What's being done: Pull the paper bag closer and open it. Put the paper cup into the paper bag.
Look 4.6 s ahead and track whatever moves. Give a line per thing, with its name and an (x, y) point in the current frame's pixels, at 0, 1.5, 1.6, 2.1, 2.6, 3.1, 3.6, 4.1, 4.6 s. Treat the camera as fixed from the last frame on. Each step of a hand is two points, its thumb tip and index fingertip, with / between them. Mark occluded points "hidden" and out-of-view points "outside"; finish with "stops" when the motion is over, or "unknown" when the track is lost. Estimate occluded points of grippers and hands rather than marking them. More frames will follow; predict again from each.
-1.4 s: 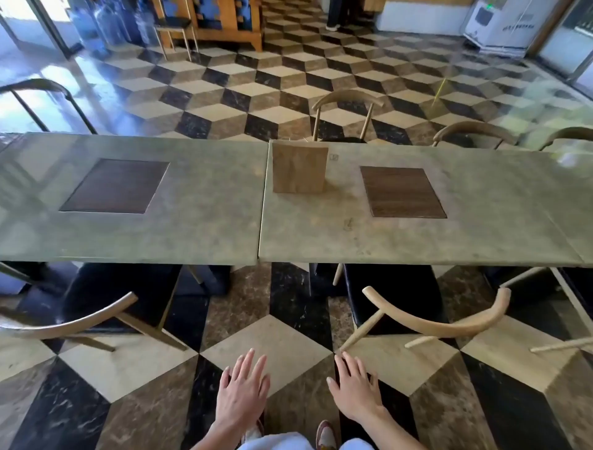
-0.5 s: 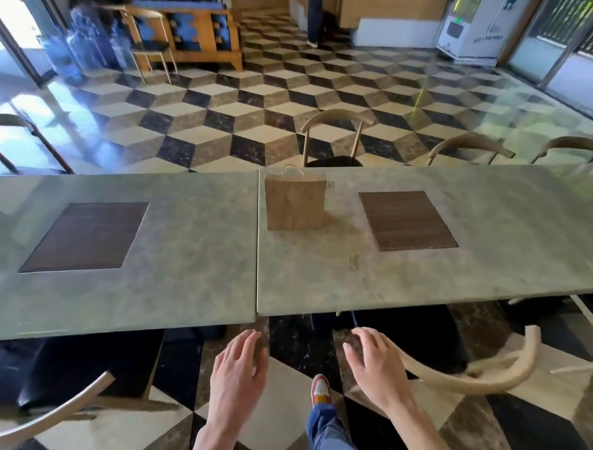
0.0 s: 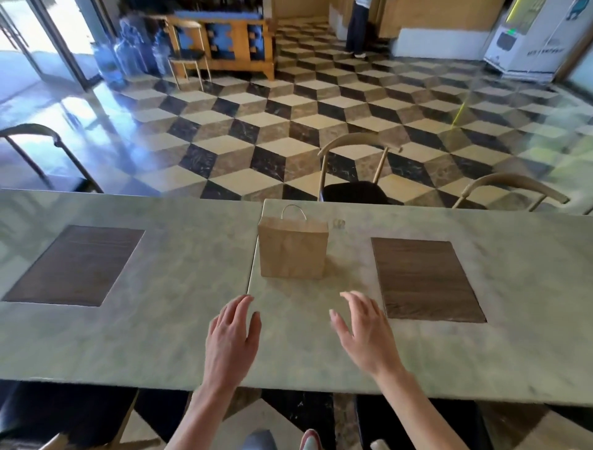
brown paper bag with handles: (293, 249) (296, 248) (298, 255) (302, 287) (301, 287) (300, 283) (300, 278) (298, 277) (301, 271)
left hand: (256, 316)/(251, 301) (261, 230)/(262, 224) (266, 240)/(266, 229) (269, 279)/(259, 272) (271, 273)/(262, 268) (278, 254)/(259, 245) (261, 268)/(260, 243) (264, 277)/(272, 248) (262, 267)/(264, 242)
right hand: (334, 313)/(343, 296) (318, 244)/(324, 234) (323, 248)/(328, 239) (328, 283)/(339, 274) (328, 276)/(338, 271) (325, 275)/(340, 276) (324, 257)/(338, 246) (302, 263)/(298, 268) (320, 281)/(320, 280)

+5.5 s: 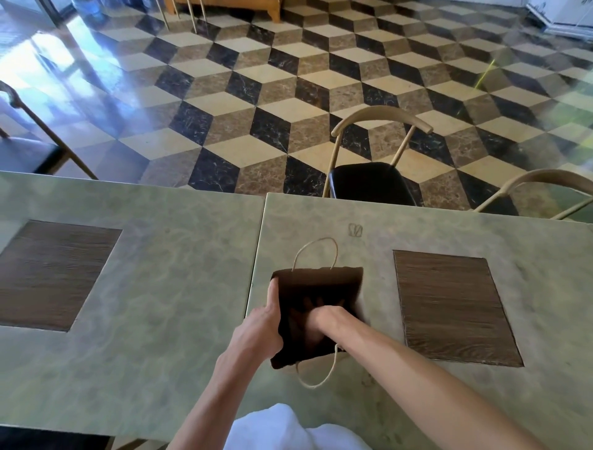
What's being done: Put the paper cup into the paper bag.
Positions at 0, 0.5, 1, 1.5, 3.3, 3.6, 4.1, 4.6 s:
brown paper bag with handles: (315, 312) (315, 313) (319, 314) (320, 307) (318, 300) stops
printed paper cup with black lid: (308, 325) (308, 325) (308, 325) (308, 325) (294, 318) (299, 307) (309, 307) (304, 309)
left hand: (268, 336)/(274, 274) (270, 340)/(274, 274) (275, 351)/(276, 275) (276, 347)/(278, 268) (294, 336)/(278, 263) (296, 335)/(279, 261) stops
right hand: (304, 342)/(299, 318) (341, 320)/(341, 292) (355, 343)/(357, 276) (368, 338)/(360, 276) (296, 315)/(288, 297) (305, 328)/(291, 282) (320, 330)/(316, 283) (320, 323)/(306, 284)

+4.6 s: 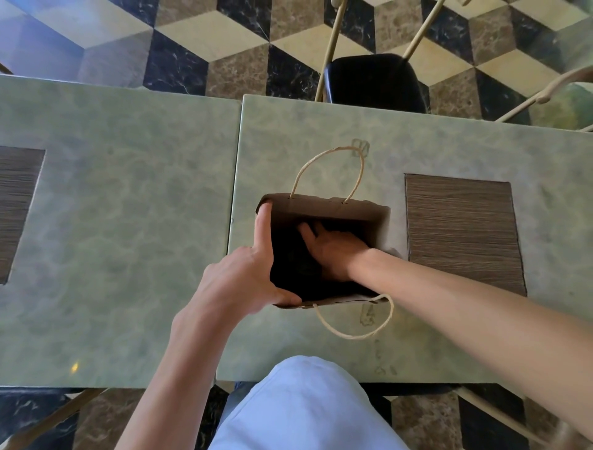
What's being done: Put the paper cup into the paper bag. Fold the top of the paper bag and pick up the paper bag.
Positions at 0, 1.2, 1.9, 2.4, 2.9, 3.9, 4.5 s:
brown paper bag with handles: (324, 251) (328, 251) (330, 245) (329, 255) (325, 261) (318, 265) (314, 265)
printed paper cup with black lid: (298, 255) (311, 247) (311, 247) hidden hidden hidden hidden
left hand: (297, 297)/(265, 200) (296, 295)/(268, 197) (281, 275)/(275, 200) (296, 268)/(272, 215) (285, 272)/(284, 237) (271, 250)/(268, 224) (309, 285)/(301, 248)
right hand: (318, 269)/(300, 223) (376, 233)/(383, 217) (391, 242)/(422, 273) (371, 282)/(373, 248) (368, 280)/(368, 245) (372, 256)/(376, 245) (321, 286)/(320, 249)

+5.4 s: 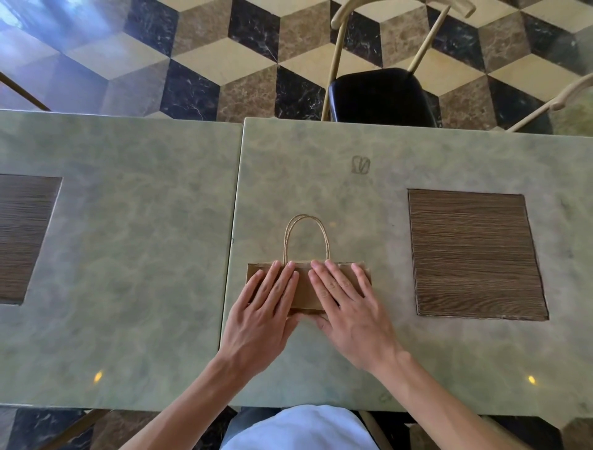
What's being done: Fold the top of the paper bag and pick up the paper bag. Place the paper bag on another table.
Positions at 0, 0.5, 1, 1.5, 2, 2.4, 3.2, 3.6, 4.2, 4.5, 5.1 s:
brown paper bag with handles: (307, 289) (308, 284) (305, 288) (307, 290) (307, 290) (307, 290) (311, 274) (328, 269) (190, 364) outside hidden
left hand: (294, 306)/(289, 271) (297, 281)/(292, 260) (290, 283)/(276, 253) (274, 278)/(277, 285) (271, 278)/(275, 280) (258, 269)/(266, 284) (239, 237)/(228, 275) (201, 208)/(214, 263) outside/(50, 431) outside unknown
right hand: (314, 309)/(317, 269) (312, 283)/(320, 256) (313, 281)/(333, 252) (340, 281)/(346, 298) (346, 279)/(344, 283) (360, 271)/(352, 291) (386, 238)/(379, 263) (453, 202)/(453, 274) (288, 230)/(303, 271) outside unknown

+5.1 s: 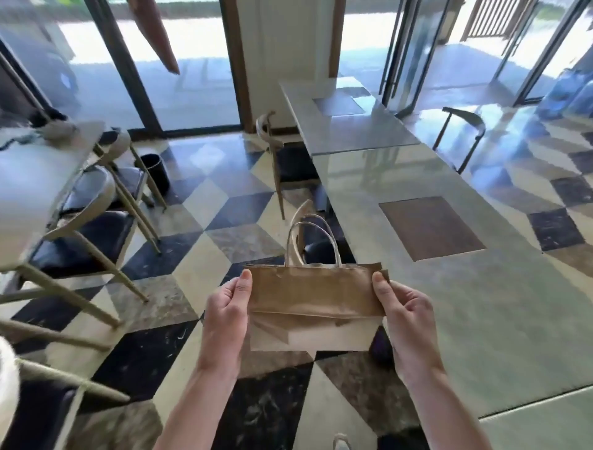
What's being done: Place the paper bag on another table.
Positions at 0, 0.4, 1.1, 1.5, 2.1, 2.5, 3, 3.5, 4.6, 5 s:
brown paper bag with handles: (314, 306) (213, 245) (178, 132) (178, 92) (230, 64) (266, 58) (306, 67) (323, 85) (326, 92) (327, 92)
left hand: (246, 266)/(266, 287) (156, 228)/(173, 241) (141, 118)/(152, 135) (152, 80)/(160, 88) (216, 54)/(219, 64) (260, 47)/(260, 60) (304, 57)/(301, 65) (324, 78)/(318, 80) (320, 95)/(331, 91) (321, 94)/(330, 89)
right hand: (377, 275)/(358, 289) (256, 215)/(247, 227) (205, 115)/(200, 124) (201, 79)/(198, 89) (246, 52)/(245, 64) (280, 45)/(280, 66) (316, 66)/(310, 76) (332, 86)/(325, 95) (322, 89)/(333, 95) (322, 95)/(333, 93)

